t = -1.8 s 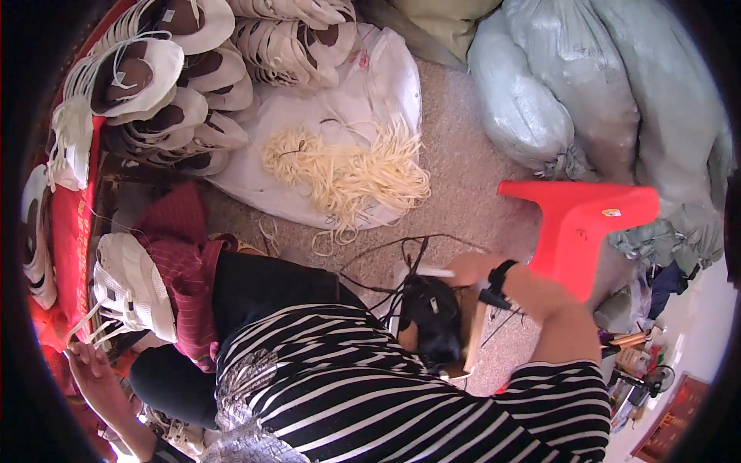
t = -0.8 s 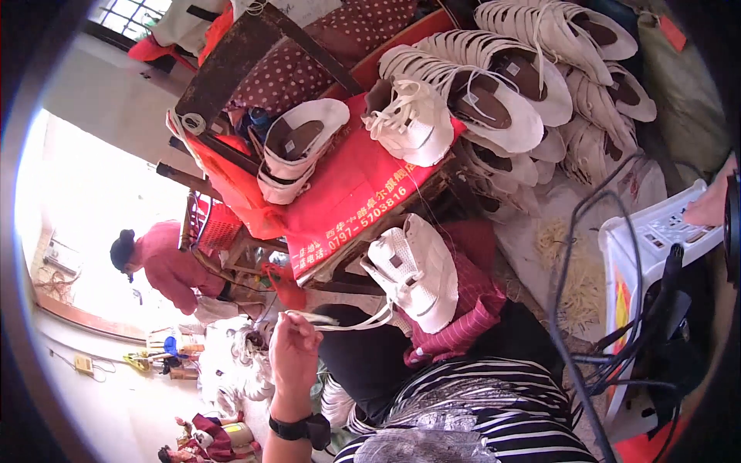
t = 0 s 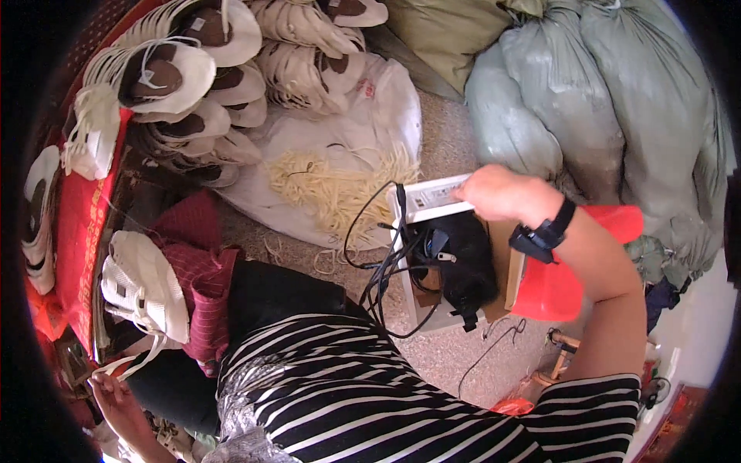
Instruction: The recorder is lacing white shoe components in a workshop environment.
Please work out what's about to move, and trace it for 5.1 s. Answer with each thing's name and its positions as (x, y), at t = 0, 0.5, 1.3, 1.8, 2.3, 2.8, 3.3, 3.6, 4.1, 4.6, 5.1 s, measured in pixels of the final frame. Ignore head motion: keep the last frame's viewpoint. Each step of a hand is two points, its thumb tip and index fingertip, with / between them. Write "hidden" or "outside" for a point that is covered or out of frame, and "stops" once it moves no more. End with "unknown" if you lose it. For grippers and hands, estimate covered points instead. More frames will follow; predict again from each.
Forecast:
white plastic bin holding a cardboard box and black equipment: (455, 257) (424, 339) (411, 315) (437, 282) (421, 309) (421, 309) (421, 310) (426, 326) (425, 327) (425, 327) (431, 327)
flat cream shoelace: (133, 359) (125, 354) (140, 362) (151, 374) (140, 359) (149, 367) (149, 364) (150, 360) (147, 353) stops
left hand: (94, 382)/(99, 376) (89, 378)/(93, 368) (110, 395)/(116, 390) (123, 413)/(127, 404) (106, 390)/(109, 379) (112, 392)/(120, 387) (110, 388)/(117, 382) (116, 387)/(123, 382) (115, 382)/(122, 379) (116, 388)/(122, 384) (112, 378)/(117, 375)
right hand: (475, 203)/(467, 200) (441, 306)/(433, 303) (429, 307)/(418, 298) (423, 251)/(424, 245) (464, 278)/(475, 279) (465, 274)/(470, 275) (421, 258)/(427, 259) (432, 295)/(422, 293) (435, 292)/(425, 293) (425, 293)/(411, 282) (454, 287)/(448, 281)

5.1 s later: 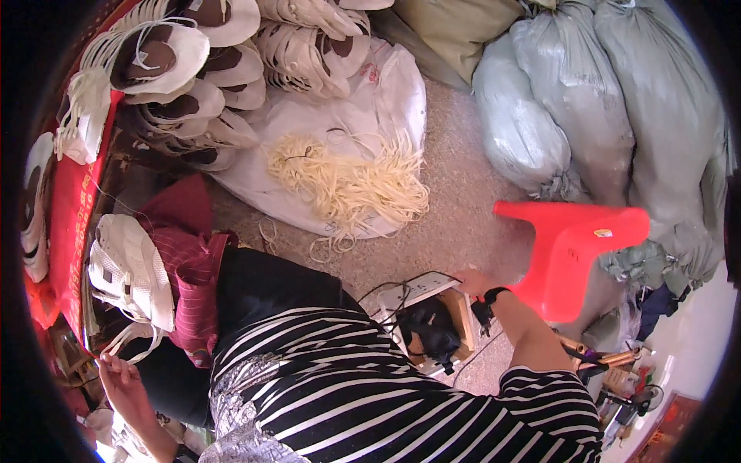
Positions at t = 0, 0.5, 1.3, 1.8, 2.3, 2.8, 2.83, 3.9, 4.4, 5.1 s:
flat cream shoelace: (133, 339) (134, 348) (135, 352) (130, 339) (145, 349) (109, 392) (103, 402) hidden hidden (144, 271)
left hand: (100, 361)/(106, 358) (100, 369)/(106, 365) (102, 389)/(106, 383) (100, 371)/(108, 368) (112, 371)/(122, 369) unknown
right hand: (455, 284)/(449, 277) (429, 292)/(427, 298) (497, 358)/(501, 356) (440, 292)/(433, 281) (440, 311)/(444, 307) (228, 209)/(225, 209) (201, 215)/(198, 214) unknown

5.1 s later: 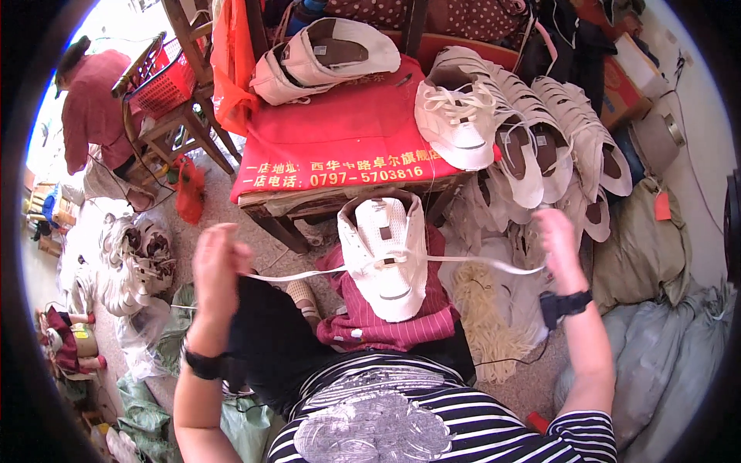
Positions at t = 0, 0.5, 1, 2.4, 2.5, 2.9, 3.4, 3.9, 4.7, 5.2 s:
flat cream shoelace: (388, 256) (387, 259) (384, 261) (352, 259) (335, 269) (371, 224) (369, 181) (357, 200) (367, 238) (367, 237)
left hand: (222, 231)/(234, 227) (358, 260)/(367, 271) (362, 258)/(365, 277) (447, 234)/(439, 234) (415, 224)/(412, 227) (374, 228)/(369, 201) (366, 238)/(386, 216) (339, 212)/(345, 236) (365, 265)/(363, 253) (356, 253)/(345, 252)
right hand: (544, 214)/(536, 216) (417, 249)/(417, 253) (404, 252)/(414, 250) (428, 212)/(434, 213) (418, 213)/(421, 215) (385, 222)/(378, 215) (403, 74)/(359, 68) (419, 221)/(407, 208) (395, 244)/(402, 237) (410, 241)/(414, 234)

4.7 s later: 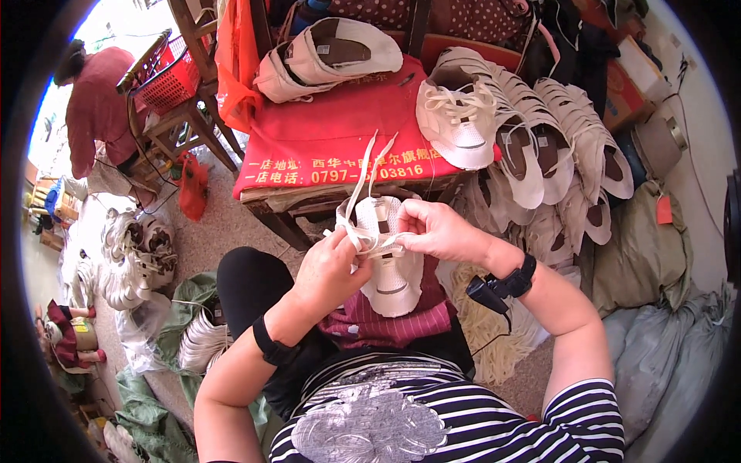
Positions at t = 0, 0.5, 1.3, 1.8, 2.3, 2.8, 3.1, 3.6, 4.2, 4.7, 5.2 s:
white mesh shoe upper: (388, 257) (388, 257) (388, 257) (382, 251) (384, 260) (380, 269) (387, 309) (382, 256) stops
flat cream shoelace: (368, 235) (368, 234) (368, 231) (382, 227) (370, 253) (390, 228) (325, 143) (366, 226) (373, 230) (381, 231) (374, 222)
left hand: (366, 262)/(363, 250) (357, 250)/(345, 248) (324, 205)/(327, 250) (320, 122)/(323, 208) (358, 152)/(359, 225) (392, 138)/(385, 205) (379, 125)/(374, 221) (304, 163)/(329, 225) (308, 169)/(332, 228) (341, 164)/(358, 229) (253, 130)/(275, 231)
right hand: (395, 242)/(402, 235) (410, 239)/(415, 232) (416, 225)/(424, 228) (388, 293)/(389, 278) (371, 276)/(383, 265) (366, 267)/(363, 257) (368, 297)/(355, 287) (408, 243)/(406, 236) (411, 260)/(409, 252) (401, 250)/(399, 239) (412, 248)/(416, 235)

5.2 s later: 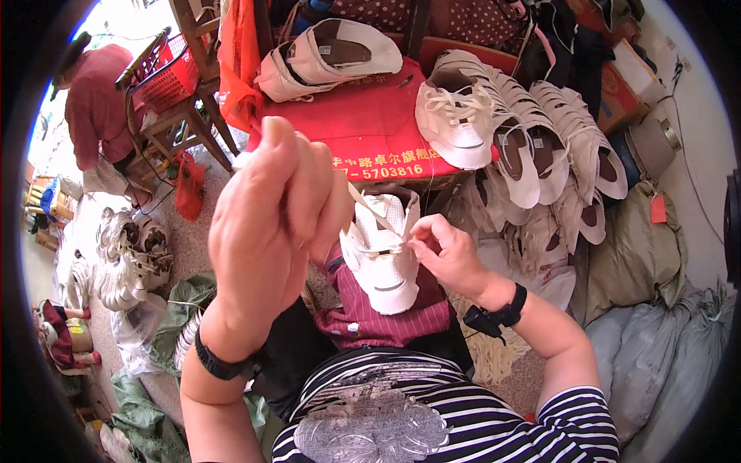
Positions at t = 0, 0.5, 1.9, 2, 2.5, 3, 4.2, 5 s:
flat cream shoelace: (377, 218) (369, 221) (404, 217) (404, 217) (415, 223) (401, 235) (389, 246) (388, 246)
left hand: (269, 120)/(288, 220) (327, 138)/(350, 207) (318, 237)/(324, 229) (341, 252)/(345, 240) (362, 251)/(366, 245) (249, 200)/(267, 213) (364, 211)/(364, 204) (351, 235)/(354, 227)
right hand: (412, 246)/(416, 233) (365, 261)/(369, 245) (527, 111)/(517, 106) (535, 113)/(524, 107) (536, 148)/(524, 143) (581, 143)/(576, 135) (403, 194)/(404, 188) (420, 226)/(422, 225)

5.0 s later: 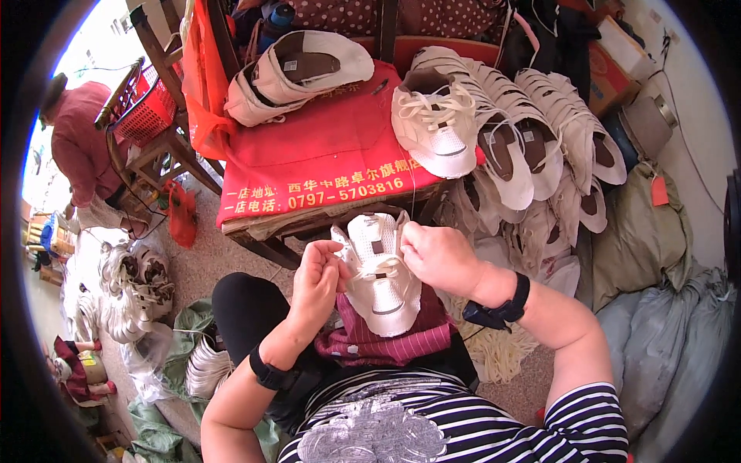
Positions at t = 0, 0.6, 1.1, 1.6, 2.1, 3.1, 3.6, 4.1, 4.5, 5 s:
flat cream shoelace: (375, 266) (377, 265) (376, 263) (375, 264) (374, 261) (361, 264) (345, 264) stops
left hand: (337, 258)/(339, 249) (342, 262)/(338, 241) (341, 269)/(350, 247) (336, 268)/(343, 250) (347, 259)/(337, 256) (329, 226)/(336, 215) (300, 235)/(308, 230) (315, 248)/(323, 245) (318, 250)/(326, 247) (300, 250)/(308, 247)
right hand: (406, 243)/(409, 241) (409, 247)/(399, 240) (401, 247)/(396, 232) (409, 239)/(396, 228) (410, 256)/(410, 239) (374, 216)/(376, 224) (391, 230)/(388, 226) (381, 237)/(378, 223) (376, 240)/(370, 225) (350, 226)/(347, 214)

